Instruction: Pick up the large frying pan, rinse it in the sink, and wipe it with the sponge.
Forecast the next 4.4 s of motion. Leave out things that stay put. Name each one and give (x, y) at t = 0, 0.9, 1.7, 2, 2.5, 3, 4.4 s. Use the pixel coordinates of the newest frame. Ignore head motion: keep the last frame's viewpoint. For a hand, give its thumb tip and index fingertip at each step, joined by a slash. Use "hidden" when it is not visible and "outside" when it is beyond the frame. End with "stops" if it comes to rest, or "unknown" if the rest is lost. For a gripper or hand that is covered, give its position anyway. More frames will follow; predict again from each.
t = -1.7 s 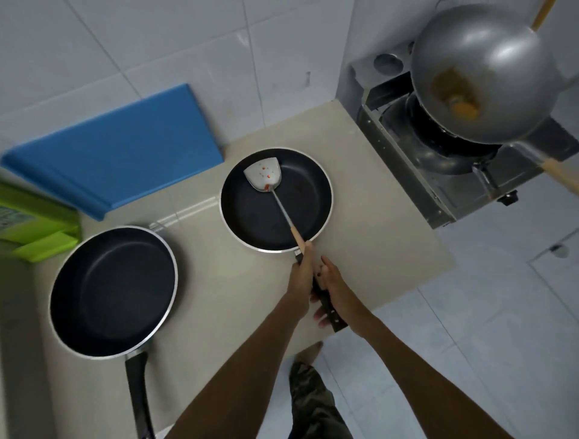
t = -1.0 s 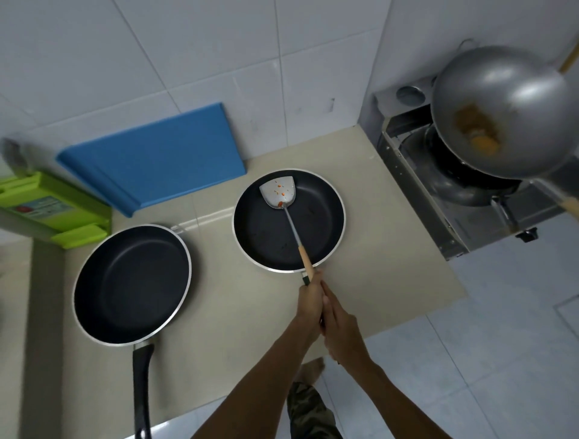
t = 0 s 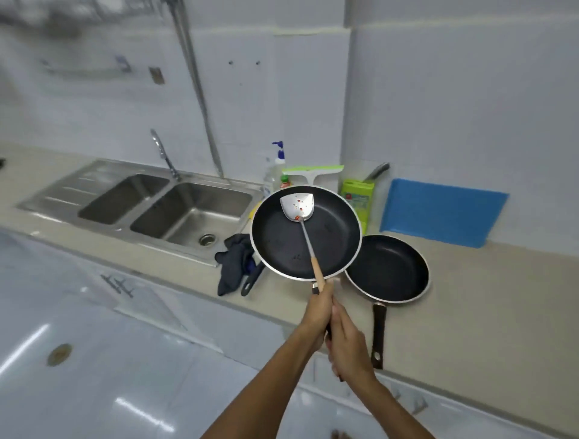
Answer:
large black frying pan with purple underside: (306, 234) (180, 188) (158, 181) (159, 183) (167, 189) (173, 194) (176, 199)
metal spatula with wooden handle: (308, 243) (182, 195) (159, 184) (161, 186) (161, 187) (163, 188) (208, 219)
left hand: (334, 280)/(342, 295) (187, 221)/(195, 225) (159, 207)/(162, 208) (164, 213)/(157, 216) (165, 210)/(167, 219) (168, 215)/(177, 223) (167, 226)/(165, 232)
right hand: (337, 310)/(327, 293) (184, 221)/(184, 219) (146, 204)/(152, 201) (143, 205)/(150, 202) (153, 213)/(158, 216) (166, 203)/(170, 211) (205, 235)/(206, 246)

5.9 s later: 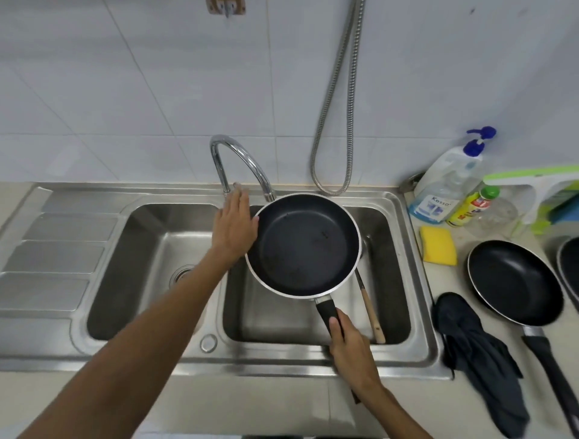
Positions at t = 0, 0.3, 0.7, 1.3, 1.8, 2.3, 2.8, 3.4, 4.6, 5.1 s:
large black frying pan with purple underside: (303, 246) (302, 243) (300, 244) (302, 244) (304, 240) (308, 242) (303, 244) (315, 250) (304, 247) (291, 250)
yellow sponge: (438, 245) (438, 245) (438, 245) (438, 245) (438, 245) (438, 245) (438, 245) (438, 245) (266, 262) (287, 276)
chrome faucet handle: hidden hidden hidden (238, 201) (237, 195) (237, 188) (236, 196) stops
left hand: (256, 217)/(243, 191) (253, 208)/(246, 181) (243, 218)/(238, 201) (241, 213)/(228, 203) (244, 199)/(231, 195) (244, 196)/(245, 186) (334, 302)/(341, 328) (354, 304)/(351, 330) (313, 328)/(307, 342) (302, 327)/(296, 338)
right hand: (332, 318)/(328, 309) (331, 318)/(326, 309) (327, 320)/(323, 315) (327, 317)/(325, 309) (329, 315)/(328, 304) (335, 319)/(333, 309) (335, 326)/(333, 322) (424, 257)/(427, 258) (277, 274)/(263, 257) (294, 289)/(285, 272)

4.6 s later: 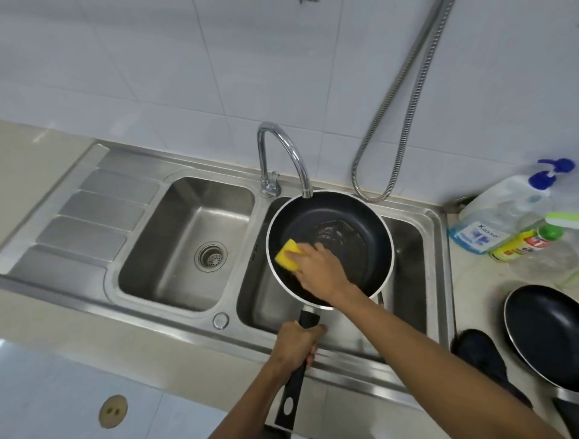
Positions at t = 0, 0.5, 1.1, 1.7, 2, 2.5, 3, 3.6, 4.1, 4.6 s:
large black frying pan with purple underside: (330, 249) (317, 250) (319, 250) (338, 247) (341, 251) (332, 266) (336, 256) (317, 252) (305, 252) (310, 263)
yellow sponge: (289, 255) (307, 273) (323, 264) (286, 223) (293, 204) (370, 233) (301, 282) (327, 288) (346, 241) (325, 249)
left hand: (323, 331)/(315, 343) (313, 328)/(305, 337) (309, 328)/(302, 336) (321, 331)/(315, 337) (326, 332)/(319, 341) (328, 343)/(320, 354) (334, 336)/(330, 349) (325, 327)/(318, 339) (313, 328)/(308, 340) (317, 341)/(313, 351)
right hand: (298, 270)/(287, 250) (312, 288)/(306, 269) (323, 280)/(322, 259) (284, 228)/(289, 213) (303, 219)/(299, 202) (381, 253)/(379, 238) (306, 285)/(301, 282) (334, 285)/(325, 286) (333, 238)/(348, 253) (319, 248)/(328, 260)

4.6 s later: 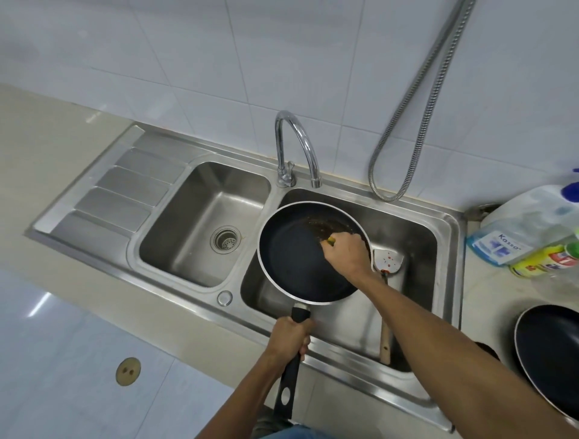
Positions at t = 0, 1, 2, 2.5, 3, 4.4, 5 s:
large black frying pan with purple underside: (314, 253) (343, 253) (337, 251) (334, 250) (326, 237) (330, 225) (324, 227)
yellow sponge: (330, 241) (486, 280) stops
left hand: (312, 329)/(305, 337) (343, 319)/(336, 326) unknown
right hand: (325, 240)/(333, 252) (420, 274)/(433, 268) (374, 307)/(378, 314) (341, 322)/(332, 322) (324, 312)/(330, 298) (333, 305)/(342, 294) (330, 311)/(332, 298)

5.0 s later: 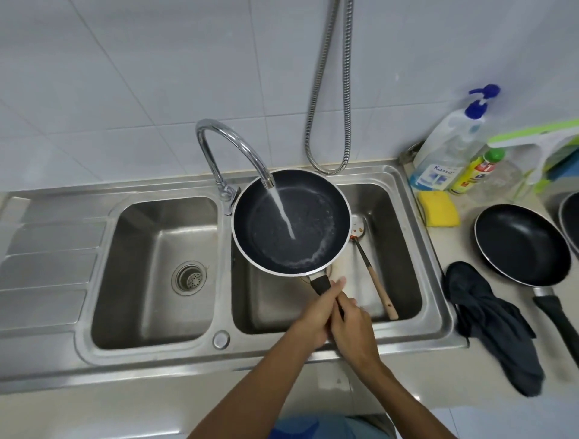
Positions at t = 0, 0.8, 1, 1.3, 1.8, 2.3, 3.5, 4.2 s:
large black frying pan with purple underside: (291, 223) (299, 244) (322, 242) (312, 236) (312, 246) (319, 237) (298, 232) (304, 224)
left hand: (348, 281)/(354, 296) (339, 297)/(354, 316) (357, 299)/(376, 322) (351, 292)/(369, 312) (359, 301)/(376, 318) (386, 285)/(391, 299) (338, 299)/(344, 307) (229, 205)/(234, 208)
right hand: (333, 299)/(328, 286) (343, 326)/(343, 298) (361, 327)/(363, 299) (356, 321)/(356, 290) (359, 325)/(359, 295) (378, 322)/(383, 289) (335, 309)/(342, 304) (338, 301)/(347, 295)

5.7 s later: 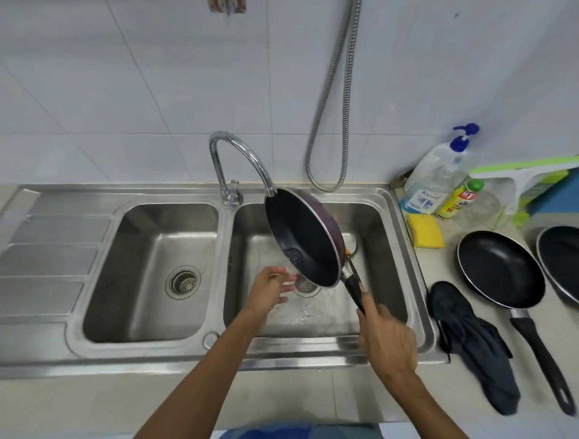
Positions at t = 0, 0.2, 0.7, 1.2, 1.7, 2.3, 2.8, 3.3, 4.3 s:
large black frying pan with purple underside: (305, 237) (308, 235) (305, 246) (312, 254) (302, 246) (307, 248) (310, 228) (329, 237) (315, 244)
dark grey cloth: (474, 342) (474, 342) (474, 342) (474, 342) (463, 326) (346, 269) (277, 181) (302, 273) (327, 199)
left hand: (286, 275)/(287, 271) (295, 288)/(301, 284) (339, 305)/(342, 318) (358, 306)/(365, 326) (337, 293)/(340, 317) (325, 332)/(320, 342) (316, 321)/(308, 329) (318, 324)/(311, 334) (317, 329)/(309, 341)
right hand: (364, 328)/(366, 308) (370, 333)/(372, 309) (353, 339)/(363, 321) (361, 328)/(361, 330) (458, 345)/(467, 317) (339, 266)/(332, 240) (289, 217)/(278, 191) (293, 264)/(282, 250) (338, 228)/(321, 207)

